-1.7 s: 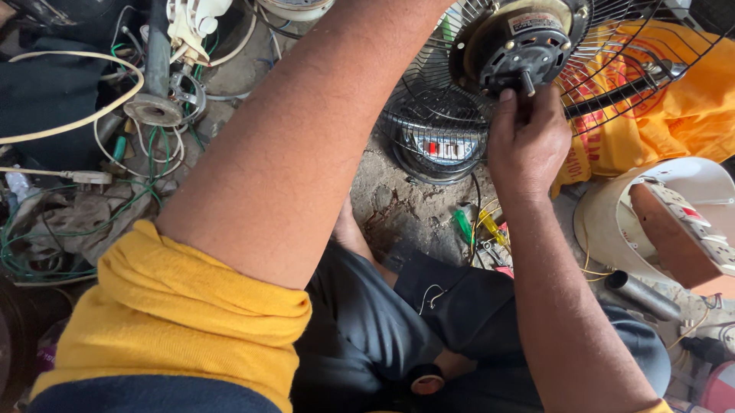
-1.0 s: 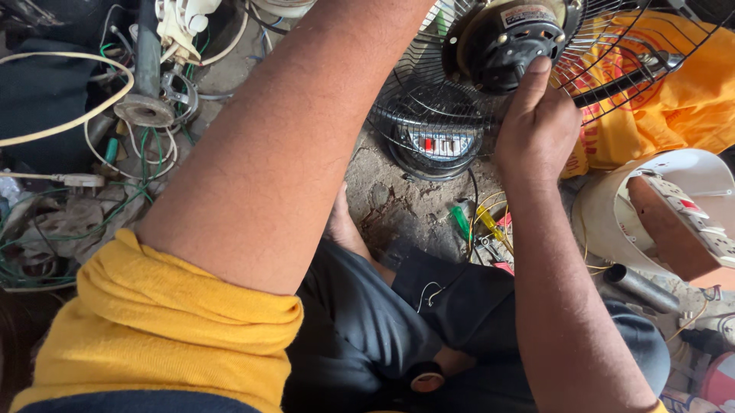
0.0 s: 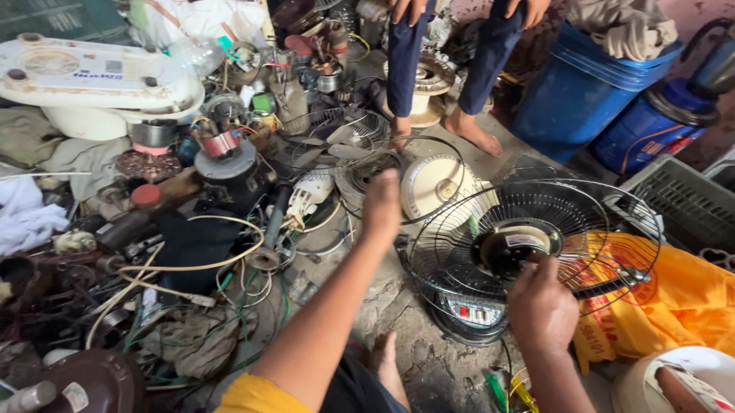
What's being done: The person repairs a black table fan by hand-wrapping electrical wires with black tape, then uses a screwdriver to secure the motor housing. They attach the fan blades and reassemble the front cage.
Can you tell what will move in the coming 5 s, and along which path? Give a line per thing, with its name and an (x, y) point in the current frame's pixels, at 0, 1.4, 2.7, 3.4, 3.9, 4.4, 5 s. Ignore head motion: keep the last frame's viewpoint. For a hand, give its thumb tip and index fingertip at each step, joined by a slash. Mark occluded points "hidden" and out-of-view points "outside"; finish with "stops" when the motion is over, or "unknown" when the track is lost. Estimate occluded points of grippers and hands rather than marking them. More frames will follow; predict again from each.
four-blade metal fan propeller: (325, 146) (402, 248) (542, 394) (574, 357) (532, 311) (506, 332) (492, 352)
beige cleaning rag: (189, 342) (189, 342) (189, 342) (252, 300) (517, 412) outside (574, 328)
left hand: (389, 178)/(392, 179) (389, 225)/(385, 212) (512, 406)/(512, 395) (197, 323)/(195, 315) (481, 385)/(461, 376) (501, 337)/(506, 326) (472, 367)/(481, 354)
right hand: (524, 265)/(532, 262) (580, 374)/(538, 351) outside/(522, 412) (552, 405)/(564, 377) (556, 376)/(535, 354) outside (628, 326)/(620, 328)

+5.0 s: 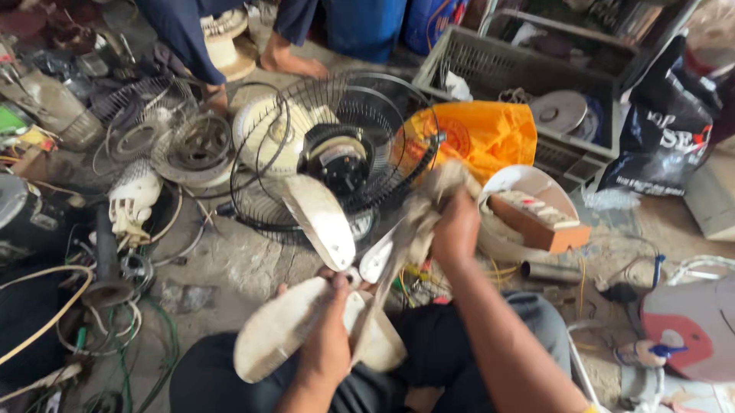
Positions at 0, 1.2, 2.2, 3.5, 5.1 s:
four-blade metal fan propeller: (350, 279) (327, 251) (372, 243) (407, 243) hidden
beige cleaning rag: (425, 218) (310, 369) (306, 283) stops
silver wire front fan grille: (138, 138) (138, 138) (138, 138) (138, 138) (133, 155)
left hand: (342, 301)/(351, 283) (320, 311)/(318, 291) (364, 268)/(366, 248) (354, 209)/(365, 218) (106, 159)/(101, 153)
right hand: (451, 197)/(449, 201) (332, 379)/(325, 334) (370, 267)/(378, 224) (421, 249)/(410, 237) unknown

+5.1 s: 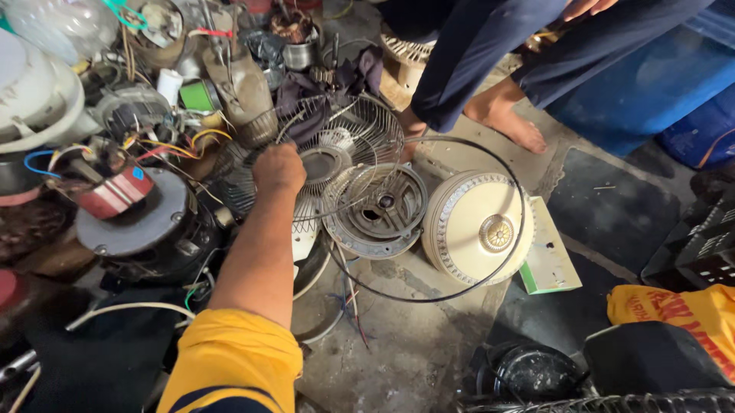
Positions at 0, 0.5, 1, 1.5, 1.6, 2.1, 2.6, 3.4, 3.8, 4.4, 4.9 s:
silver wire front fan grille: (319, 164) (320, 168) (300, 148) outside outside outside outside outside stops
left hand: (295, 161)/(292, 152) (265, 200)/(260, 209) (193, 214)/(188, 206) outside outside outside outside outside outside outside outside

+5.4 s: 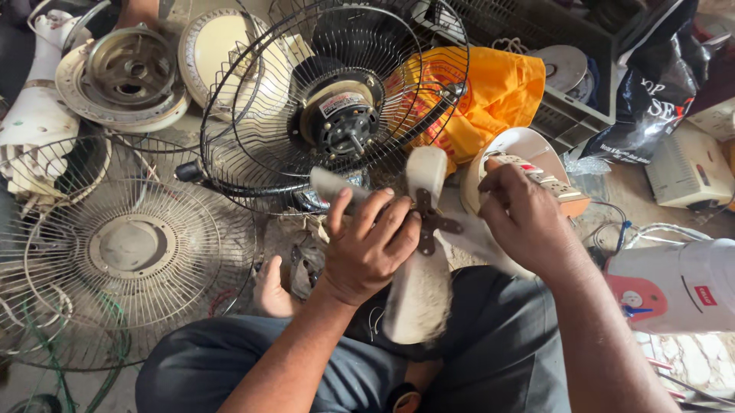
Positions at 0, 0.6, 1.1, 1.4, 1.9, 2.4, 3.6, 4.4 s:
four-blade metal fan propeller: (425, 220) (429, 223) (435, 214) (432, 206) (422, 207) (416, 201) (413, 202) (408, 203)
left hand: (413, 228)/(413, 217) (437, 249)/(430, 212) (420, 244)/(427, 201) (419, 244)/(425, 198) (411, 236)/(414, 197) (408, 233)/(408, 197) (404, 234)/(405, 200) (402, 239)/(402, 202)
right hand: (487, 204)/(486, 189) (443, 235)/(440, 232) (453, 219)/(456, 213) (442, 218)/(443, 208) (430, 212)/(434, 203) (422, 211)/(428, 204) (417, 213)/(423, 208) (415, 211)/(420, 203)

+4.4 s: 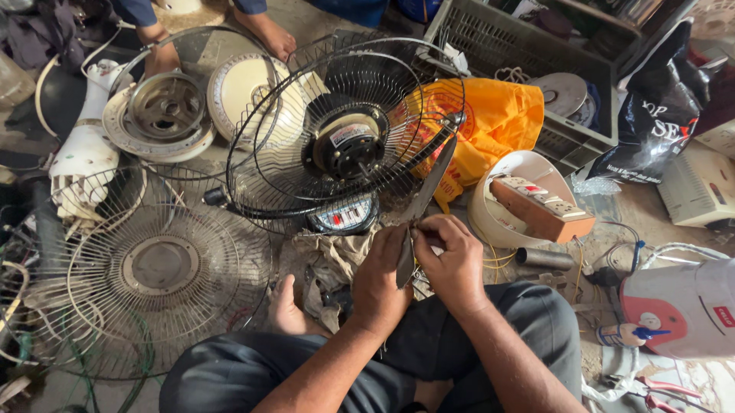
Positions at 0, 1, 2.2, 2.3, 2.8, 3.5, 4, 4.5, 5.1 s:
four-blade metal fan propeller: (411, 225) (410, 225) (407, 225) (400, 224) (396, 227) (406, 238) (407, 248) (397, 249) (398, 248)
yellow-handled screwdriver: hidden hidden (416, 263) (416, 263) (473, 241) (549, 212) (437, 188) (416, 203) (408, 206)
left hand: (406, 259)/(405, 224) (407, 259)/(401, 223) (400, 254)/(399, 223) (393, 251)/(394, 223) (399, 247)/(403, 240) (415, 253)/(415, 244) (417, 264)/(417, 247) (414, 259)/(410, 242) (411, 261)/(400, 251)
right hand: (418, 233)/(422, 224) (415, 235)/(418, 225) (410, 233)/(415, 226) (413, 231)/(415, 222) (411, 266)/(419, 248) (544, 209)/(575, 178) (433, 202)/(443, 143) (419, 216)/(413, 163) (412, 222)/(395, 172)

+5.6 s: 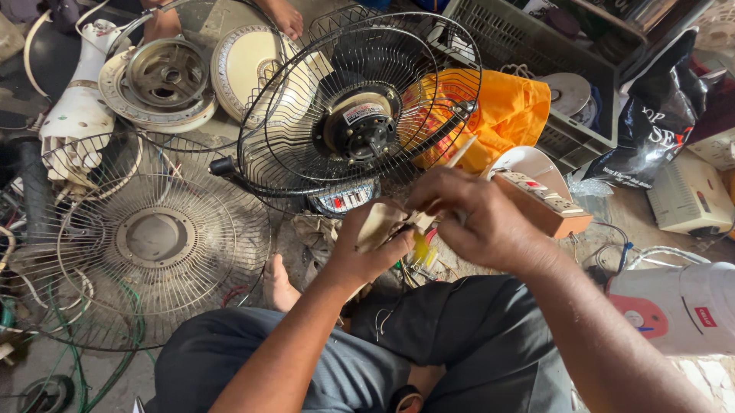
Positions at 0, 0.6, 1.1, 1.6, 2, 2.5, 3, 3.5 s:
yellow-handled screwdriver: (421, 248) hidden hidden hidden hidden hidden hidden (507, 206)
left hand: (416, 237)/(415, 222) (419, 233)/(416, 210) (415, 227)/(412, 213) (416, 225)/(412, 213) (409, 224)/(408, 212) (413, 222)/(404, 203) (412, 227)/(415, 217) (415, 219)/(406, 215)
right hand: (446, 218)/(414, 201) (420, 223)/(428, 220) (423, 219)/(425, 212) (420, 221)/(425, 217) (414, 216)/(419, 213) (376, 290)/(374, 279) (346, 281)/(343, 267) (487, 228)/(528, 170)

